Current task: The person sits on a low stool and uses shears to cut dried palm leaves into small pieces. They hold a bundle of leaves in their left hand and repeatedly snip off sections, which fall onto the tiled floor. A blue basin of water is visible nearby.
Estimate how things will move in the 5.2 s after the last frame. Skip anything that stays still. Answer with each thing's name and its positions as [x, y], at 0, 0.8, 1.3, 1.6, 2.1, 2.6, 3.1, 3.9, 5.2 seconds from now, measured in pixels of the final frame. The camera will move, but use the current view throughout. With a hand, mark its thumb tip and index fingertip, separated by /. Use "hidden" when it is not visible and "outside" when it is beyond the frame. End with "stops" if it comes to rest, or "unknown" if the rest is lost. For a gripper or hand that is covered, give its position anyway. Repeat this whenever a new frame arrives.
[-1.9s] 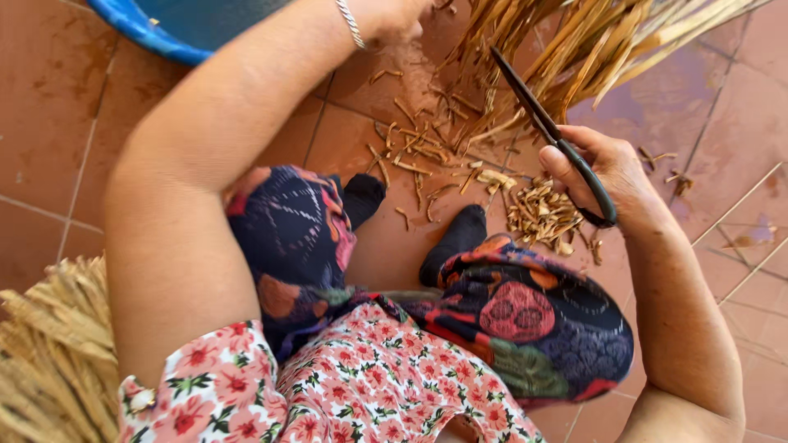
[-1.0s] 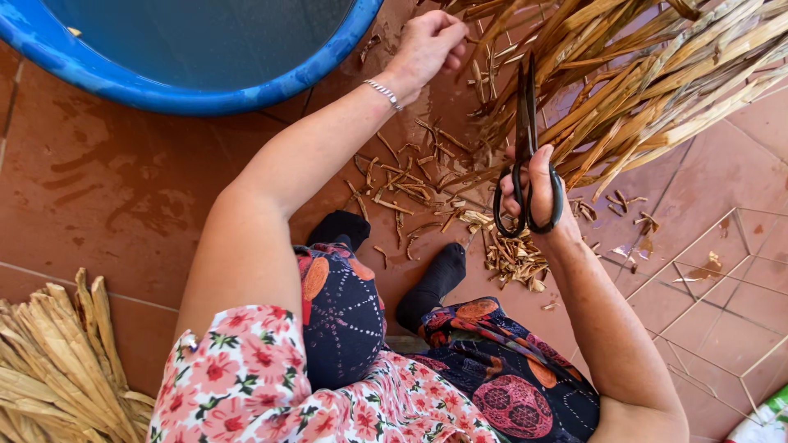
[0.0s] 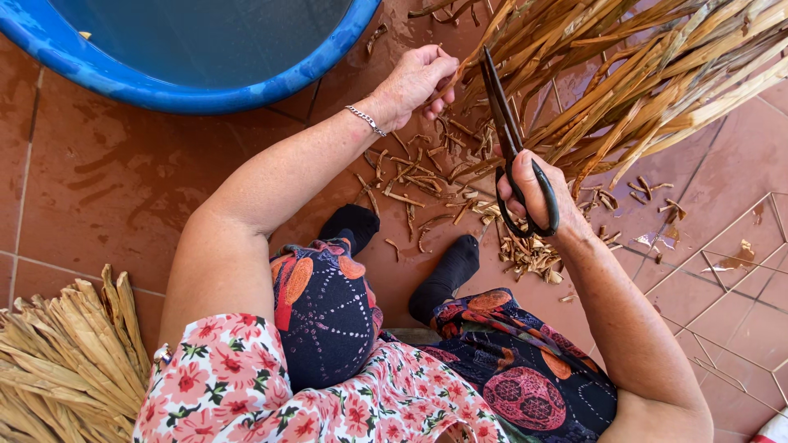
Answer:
black metal shears: [512, 148] [520, 141] [480, 156] [468, 148] [509, 141] [523, 154] [474, 167] [503, 94] [555, 132]
bundle of long dried leaves: [622, 71] [620, 76] [599, 85] [599, 82] [625, 74] [635, 66] [597, 90] [640, 52] [658, 48]
left hand: [455, 63]/[451, 74] [434, 66]/[439, 40] [428, 92]/[427, 76] [428, 104]/[419, 87] [428, 115]/[428, 115] [458, 105]/[462, 102] [430, 132]/[429, 134] [429, 61]/[433, 52] [467, 29]/outside
right hand: [522, 152]/[497, 148] [524, 148]/[498, 151] [478, 162]/[477, 168] [467, 158]/[471, 169] [528, 118]/[489, 144] [537, 146]/[504, 161] [473, 175]/[475, 189] [535, 71]/[478, 102] [582, 125]/[531, 137]

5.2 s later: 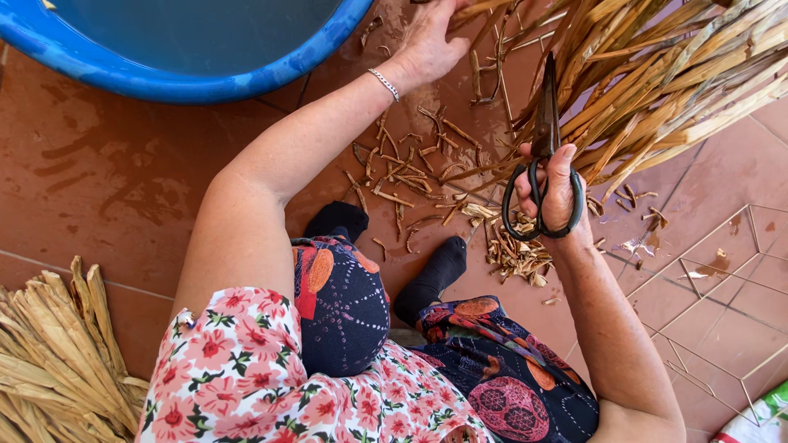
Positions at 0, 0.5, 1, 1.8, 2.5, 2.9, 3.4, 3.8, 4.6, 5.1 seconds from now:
black metal shears: [544, 148] [543, 149] [539, 154] [538, 151] [484, 169] [477, 172] [460, 171] [450, 177] [498, 166] [480, 141]
bundle of long dried leaves: [646, 74] [646, 82] [637, 101] [629, 100] [605, 98] [600, 97] [593, 103] [593, 106] [615, 87] [607, 93]
left hand: [463, 37]/[463, 1] [486, 83]/[495, 60] [505, 68]/[507, 71] [522, 69]/[522, 66] [431, 106]/[427, 109] [429, 109]/[428, 112] [403, 127]/[402, 133] [404, 138]/[400, 143] [439, 30]/[443, 31] [441, 79]/[439, 84]
right hand: [571, 144]/[521, 150] [566, 146]/[520, 151] [561, 155]/[517, 155] [554, 153]/[516, 154] [485, 177]/[483, 202] [473, 180]/[480, 198] [458, 186]/[457, 179] [445, 186]/[455, 200] [504, 168]/[483, 174] [477, 150]/[468, 155]

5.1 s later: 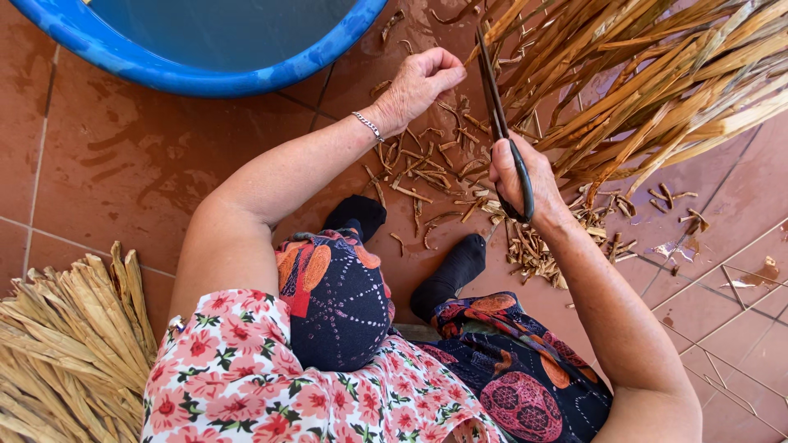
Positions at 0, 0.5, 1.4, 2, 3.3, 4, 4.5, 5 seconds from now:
black metal shears: [501, 133] [522, 145] [479, 145] [474, 152] [610, 131] [540, 122] [541, 125] [542, 111]
bundle of long dried leaves: [640, 80] [639, 77] [626, 82] [643, 75] [679, 62] [685, 69] [681, 72] [679, 73]
left hand: [462, 70]/[461, 76] [444, 70]/[452, 50] [412, 106]/[425, 111] [409, 116]/[419, 124] [503, 15]/outside [522, 9]/[515, 5] [524, 18]/[516, 18] [525, 26]/[518, 29]
right hand: [498, 142]/[489, 148] [515, 148]/[506, 160] [475, 159]/[477, 150] [471, 159]/[472, 168] [654, 131]/[573, 126] [562, 121]/[516, 127] [559, 132]/[522, 127] [551, 121]/[522, 117]

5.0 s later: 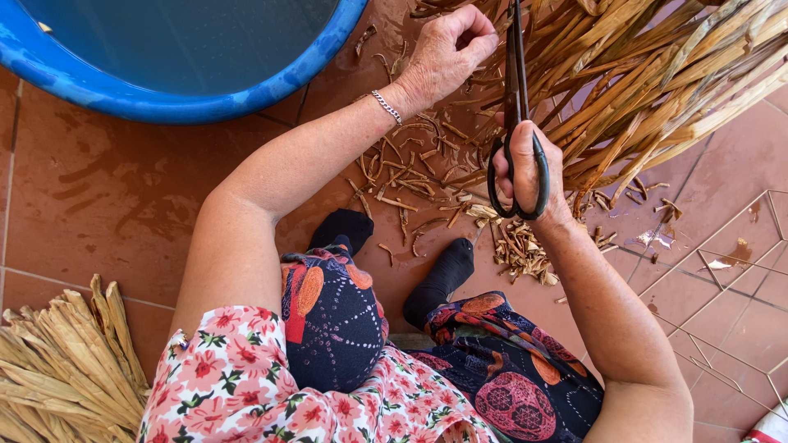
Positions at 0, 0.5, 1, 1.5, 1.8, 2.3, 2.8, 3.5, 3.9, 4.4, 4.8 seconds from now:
black metal shears: [517, 117] [534, 130] [528, 113] [536, 108] [530, 107] [533, 120] [529, 121] [497, 150] [489, 141] [495, 125] [476, 135]
bundle of long dried leaves: [640, 74] [646, 73] [640, 77] [645, 72] [643, 76] [637, 72] [635, 72] [610, 87] [609, 81] stops
left hand: [494, 36]/[487, 39] [485, 37]/[502, 10] [502, 33]/[497, 40] [509, 36]/[505, 40] [499, 51]/[499, 52] [408, 56]/[412, 53] [459, 9]/[464, 1] [437, 62]/[440, 54] [446, 79]/[446, 80] [439, 76]/[446, 80] [442, 87]/[439, 94]
right hand: [526, 126]/[498, 123] [532, 136]/[516, 136] [531, 123]/[514, 143] [539, 110]/[513, 115] [544, 102]/[506, 113] [537, 116]/[514, 126] [535, 122]/[511, 129] [495, 164]/[492, 145] [488, 150]/[482, 145] [493, 136]/[485, 152] [474, 146]/[475, 159]

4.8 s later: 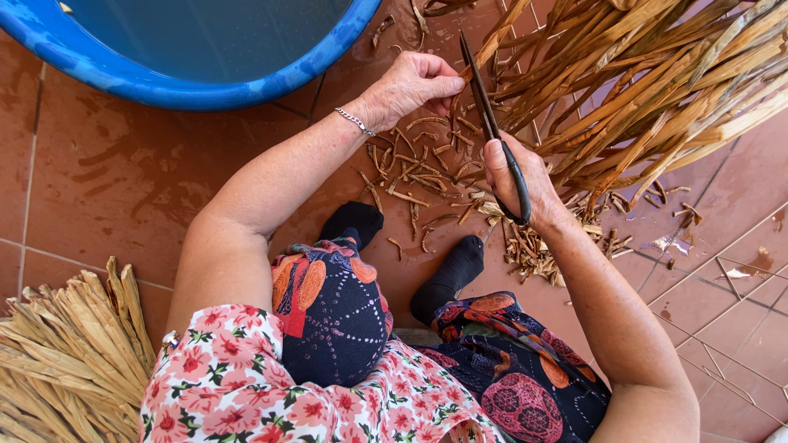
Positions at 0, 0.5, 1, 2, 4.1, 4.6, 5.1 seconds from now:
black metal shears: [492, 133] [505, 138] [513, 145] [465, 155] [543, 132] [542, 168] [605, 138]
bundle of long dried leaves: [640, 80] [645, 76] [635, 80] [614, 90] [680, 43] [691, 36] [719, 25]
left hand: [460, 83]/[456, 90] [420, 120]/[422, 112] unknown
right hand: [490, 144]/[490, 158] [499, 143]/[493, 156] [514, 152]/[498, 160] [464, 173]/[465, 155] [566, 126]/[521, 134] [550, 173]/[522, 171] [624, 153]/[574, 131]

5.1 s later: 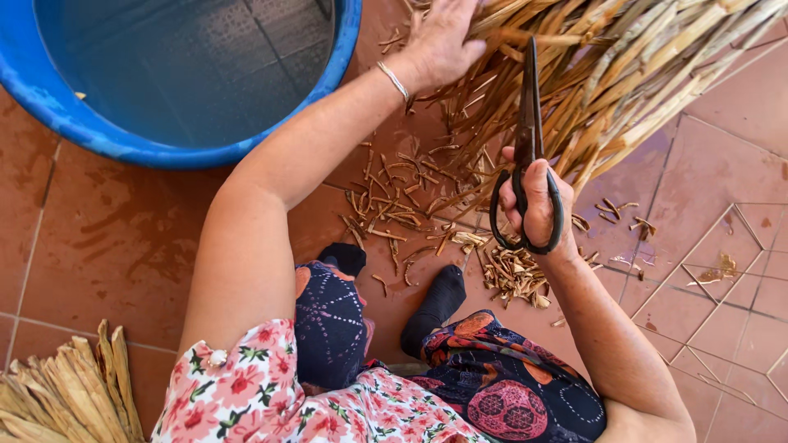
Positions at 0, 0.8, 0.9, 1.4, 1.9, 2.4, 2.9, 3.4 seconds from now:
black metal shears: [528, 154] [548, 168] [542, 174] [498, 215] [479, 196] [491, 150] [484, 130] [483, 129]
bundle of long dried leaves: [597, 68] [556, 113] [553, 118] [544, 132] [552, 107] [576, 89] [582, 78] [586, 70]
left hand: [480, 39]/outside [451, 124]/[447, 102] [447, 136]/[442, 113] [439, 159]/[436, 159] [428, 175]/[423, 172] [435, 67]/[437, 80] [455, 61]/[450, 67] [436, 3]/[421, 8]
right hand: [541, 161]/[507, 153] [568, 167]/[526, 164] [558, 184]/[519, 175] [506, 218]/[506, 242] [475, 200]/[480, 215] [511, 145]/[475, 149] [489, 124]/[468, 137] [492, 129]/[470, 136]

